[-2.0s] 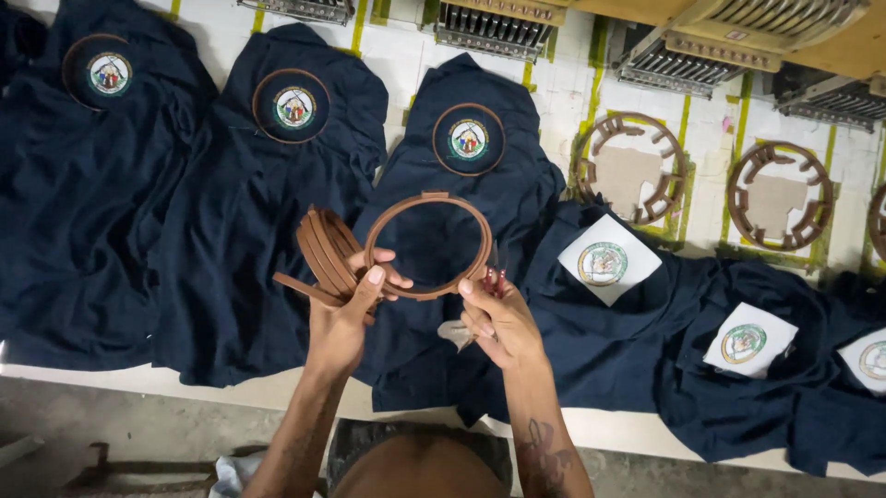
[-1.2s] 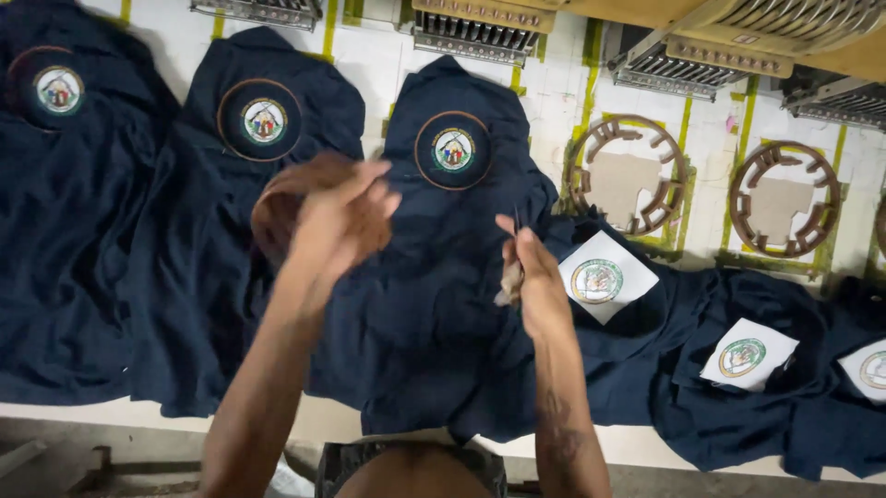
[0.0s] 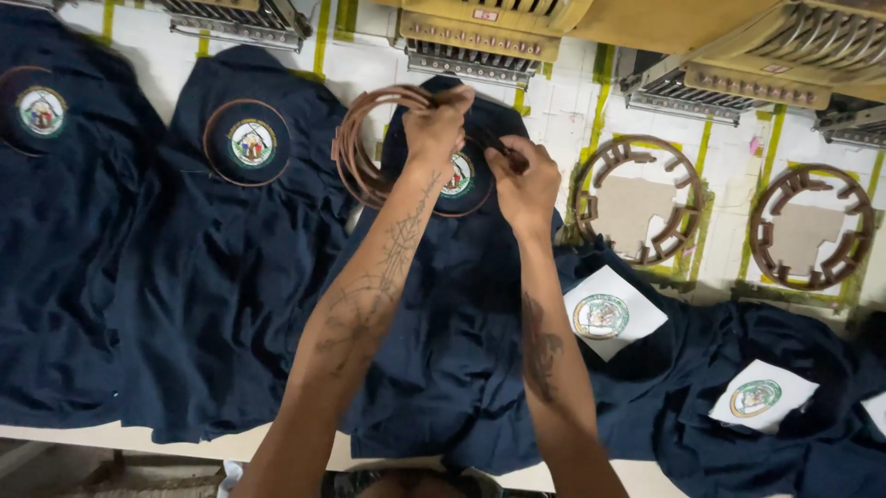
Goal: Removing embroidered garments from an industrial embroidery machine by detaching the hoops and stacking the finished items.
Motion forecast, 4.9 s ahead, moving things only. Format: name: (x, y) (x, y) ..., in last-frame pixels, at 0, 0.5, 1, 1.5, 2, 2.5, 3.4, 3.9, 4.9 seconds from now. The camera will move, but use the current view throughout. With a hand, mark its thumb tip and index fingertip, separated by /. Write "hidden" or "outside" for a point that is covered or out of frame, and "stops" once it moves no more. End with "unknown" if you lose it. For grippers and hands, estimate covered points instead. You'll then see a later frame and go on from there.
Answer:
navy embroidered polo shirt: (450, 290) (452, 292) (455, 330) (455, 346) (447, 348) (437, 391) (396, 397) (396, 397) hidden
bunch of brown embroidery hoops: (377, 145) (365, 179) (331, 228) (329, 250) (329, 252) (311, 298) outside outside outside
brown embroidery hoop: (454, 174) (452, 177) (435, 211) (423, 222) (420, 222) (407, 278) (202, 486) outside outside
red-handled thread snips: (509, 156) (518, 147) (494, 225) (477, 172) (481, 178) (456, 283) (254, 403) (125, 480) outside
left hand: (466, 101)/(469, 104) (460, 148)/(446, 152) (421, 197)/(406, 241) (399, 226)/(385, 223) (398, 232)/(400, 246) (395, 280)/(388, 291) (172, 497)/outside outside outside
right hand: (491, 152)/(499, 143) (493, 148)/(516, 154) (467, 241)/(472, 205) (462, 181)/(472, 180) (458, 194)/(468, 180) (425, 314)/(412, 295) (452, 357)/(435, 337) outside outside

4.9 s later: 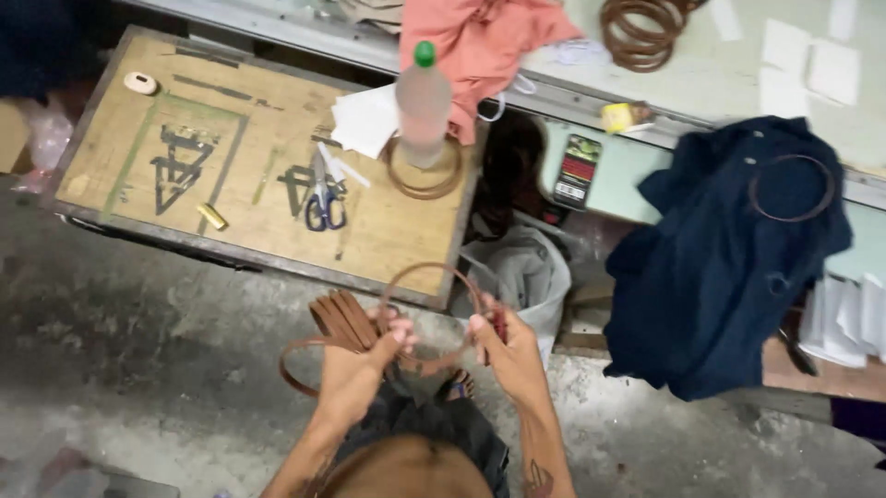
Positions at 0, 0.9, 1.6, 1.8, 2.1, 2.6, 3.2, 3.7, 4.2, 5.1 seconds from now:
bunch of brown embroidery hoops: (336, 332) (271, 143) (294, 148) (330, 188) (342, 203) (412, 34) (415, 165) (414, 148) (414, 148) hidden
brown embroidery hoop: (432, 318) (341, 199) hidden hidden hidden hidden hidden hidden hidden hidden
red-handled thread snips: (497, 321) (439, 236) (416, 226) (415, 229) (413, 233) (410, 240) (410, 240) (413, 235) (459, 270) outside
left hand: (404, 332)/(400, 324) (304, 154)/(311, 185) (307, 130)/(339, 139) (326, 140)/(369, 172) (326, 144)/(355, 188) outside (397, 94)/(411, 103) (373, 189)/(378, 195) outside outside
right hand: (481, 316)/(482, 291) (396, 191)/(394, 195) (401, 177)/(420, 195) (404, 176)/(389, 191) (395, 167)/(390, 177) (465, 17)/(467, 27) (465, 161)/(466, 152) (404, 218)/(414, 214) (445, 280)/(450, 274) outside

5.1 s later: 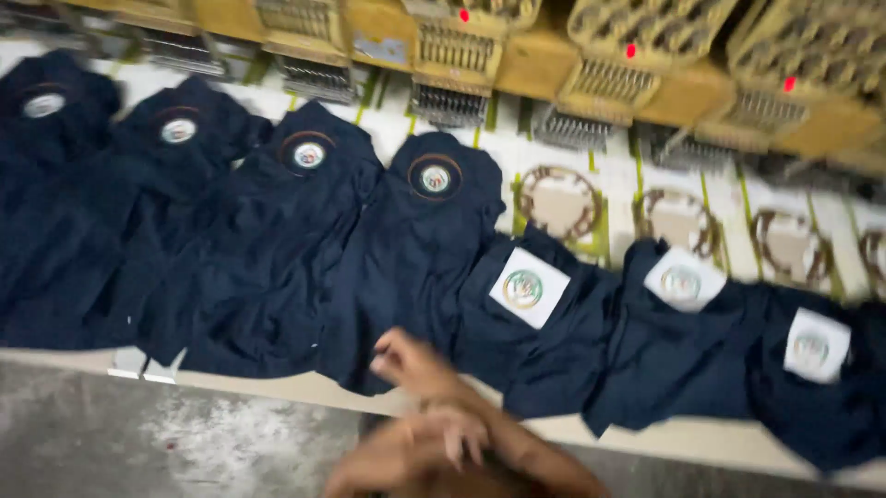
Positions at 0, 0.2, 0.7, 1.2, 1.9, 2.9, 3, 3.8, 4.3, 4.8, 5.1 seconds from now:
navy embroidered polo shirt: (401, 270) (401, 270) (401, 270) (401, 270) (413, 266) (413, 295) (418, 295) (393, 316) (404, 305) stops
brown embroidery hoop: (435, 177) (435, 177) (435, 177) (435, 177) (435, 164) (407, 201) (408, 210) (380, 261) (212, 235) (181, 257) (199, 232)
red-handled thread snips: (379, 357) (407, 293) (472, 208) (459, 175) (449, 201) (441, 218) (434, 231) (408, 300) (371, 233) (256, 234) (263, 218)
left hand: (468, 459)/(490, 454) (395, 255)/(404, 263) (439, 173)/(440, 175) (446, 137)/(444, 136) (442, 109)/(433, 157) (402, 163)/(370, 208) (396, 177)/(365, 222) (295, 246)/(336, 264) (141, 213)/(190, 223) (108, 208)/(152, 214) (141, 198)/(157, 210)
right hand: (375, 367)/(374, 352) (397, 300)/(401, 288) (453, 195)/(459, 179) (449, 156)/(453, 159) (432, 183)/(445, 188) (426, 213)/(424, 194) (420, 227)/(418, 210) (396, 300)/(382, 293) (316, 170)/(332, 174) (200, 211)/(198, 202) (225, 195)/(219, 187)

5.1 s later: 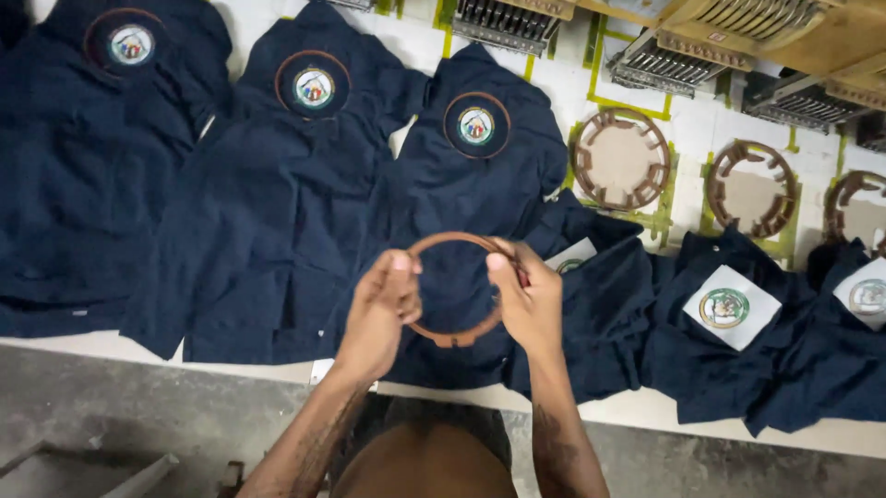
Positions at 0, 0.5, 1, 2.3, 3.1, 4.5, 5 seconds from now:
navy embroidered polo shirt: (450, 221) (450, 221) (450, 221) (448, 265) (442, 293) stops
brown embroidery hoop: (453, 289) (417, 103) (425, 91) (396, 172) (378, 246) (167, 252) (18, 250)
brown embroidery hoop: (476, 126) (476, 126) (476, 126) (453, 159) (432, 237) (256, 248) (147, 281)
red-handled thread snips: (519, 270) (534, 159) (514, 101) (510, 117) (463, 260) (532, 275) (206, 230)
left hand: (401, 261)/(422, 276) (477, 74)/(474, 88) (497, 64)/(494, 65) (438, 160)/(437, 172) (426, 225)/(397, 245) (174, 267)/(212, 270) outside/(27, 281)
right hand: (501, 258)/(491, 247) (532, 155)/(528, 150) (498, 98)/(507, 89) (503, 126)/(511, 112) (454, 261)/(448, 251) (513, 232)/(517, 203) (180, 204)/(178, 249)

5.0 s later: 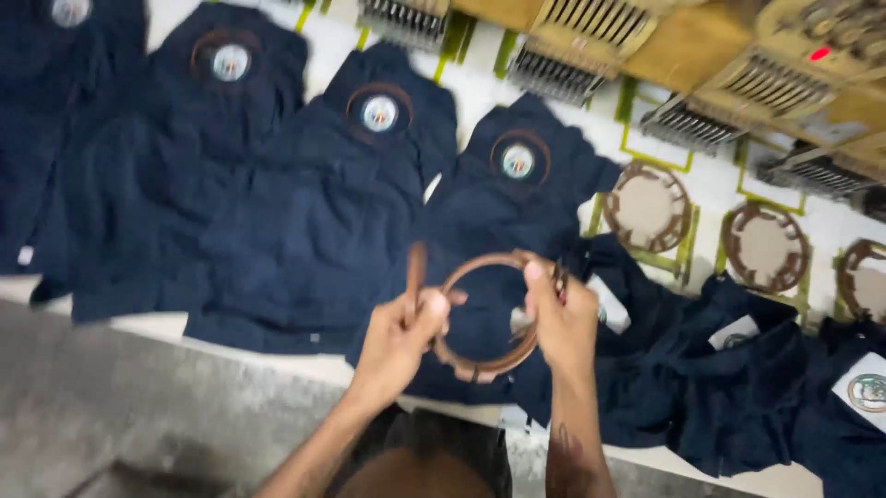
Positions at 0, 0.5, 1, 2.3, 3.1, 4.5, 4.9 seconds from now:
navy embroidered polo shirt: (485, 256) (485, 256) (485, 256) (485, 256) (474, 278) (461, 303) (475, 300)
brown embroidery hoop: (415, 281) (372, 230) (432, 189) (487, 99) (440, 154) (365, 250) (307, 225)
brown embroidery hoop: (487, 315) (464, 239) (495, 199) hidden hidden hidden hidden
brown embroidery hoop: (519, 159) (519, 159) (519, 159) (519, 159) (492, 173) (396, 259) (366, 246)
red-handled thread snips: (561, 281) (530, 233) (553, 211) (568, 144) (571, 162) (506, 269) (619, 278)
left hand: (429, 272)/(459, 310) (423, 227)/(433, 233) (468, 187)/(473, 196) (547, 85)/(546, 85) (490, 161)/(475, 188) (369, 234)/(377, 263) (325, 238)/(333, 267)
right hand: (539, 257)/(524, 293) (501, 228)/(495, 233) (526, 213)/(523, 225) (551, 135)/(562, 133) (564, 171)/(553, 157) (491, 272)/(494, 263) (615, 246)/(612, 244)

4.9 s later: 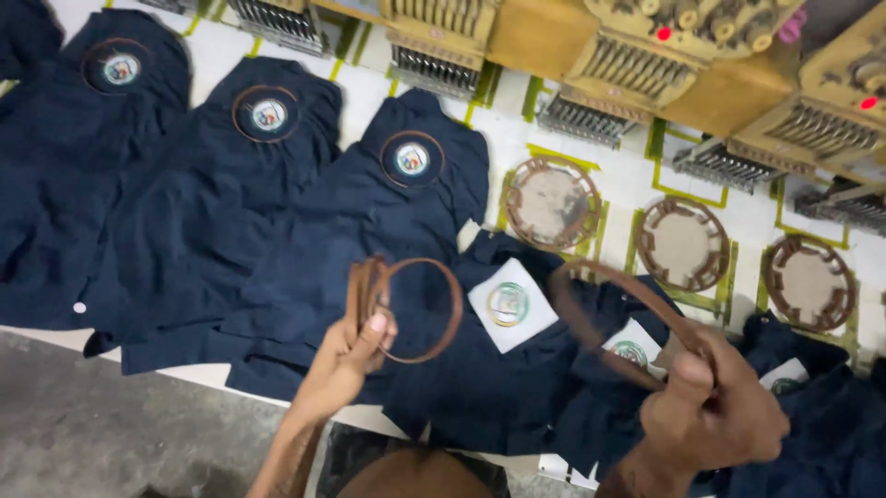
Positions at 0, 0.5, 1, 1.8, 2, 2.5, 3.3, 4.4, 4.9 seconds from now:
navy embroidered polo shirt: (353, 249) (353, 249) (353, 249) (353, 249) (353, 249) (353, 249) (363, 277) (322, 295) (253, 295)
brown embroidery hoop: (364, 297) (212, 262) (209, 226) (363, 136) (359, 126) (363, 112) (309, 172) (242, 278) (140, 295)
brown embroidery hoop: (417, 310) (310, 303) (295, 243) hidden hidden hidden hidden hidden hidden
brown embroidery hoop: (411, 158) (411, 158) (411, 158) (411, 158) (411, 158) (411, 158) (381, 182) (332, 265) (226, 315)
red-handled thread snips: (699, 371) (369, 275) (353, 242) (455, 149) (446, 141) (467, 146) (426, 193) (337, 292) (318, 275)
left hand: (382, 311)/(389, 338) (250, 292)/(281, 275) (229, 229)/(245, 232) (426, 122)/(425, 126) (423, 119)/(428, 115) (433, 86)/(430, 87) (383, 157)/(371, 169) (305, 272)/(297, 267) (186, 288)/(169, 313)
right hand: (695, 340)/(685, 329) (347, 255)/(345, 243) (318, 252)/(316, 247) (445, 138)/(455, 136) (437, 134)/(445, 132) (454, 136)/(465, 131) (397, 204)/(406, 181) (346, 288)/(322, 273) (326, 281)/(302, 253)

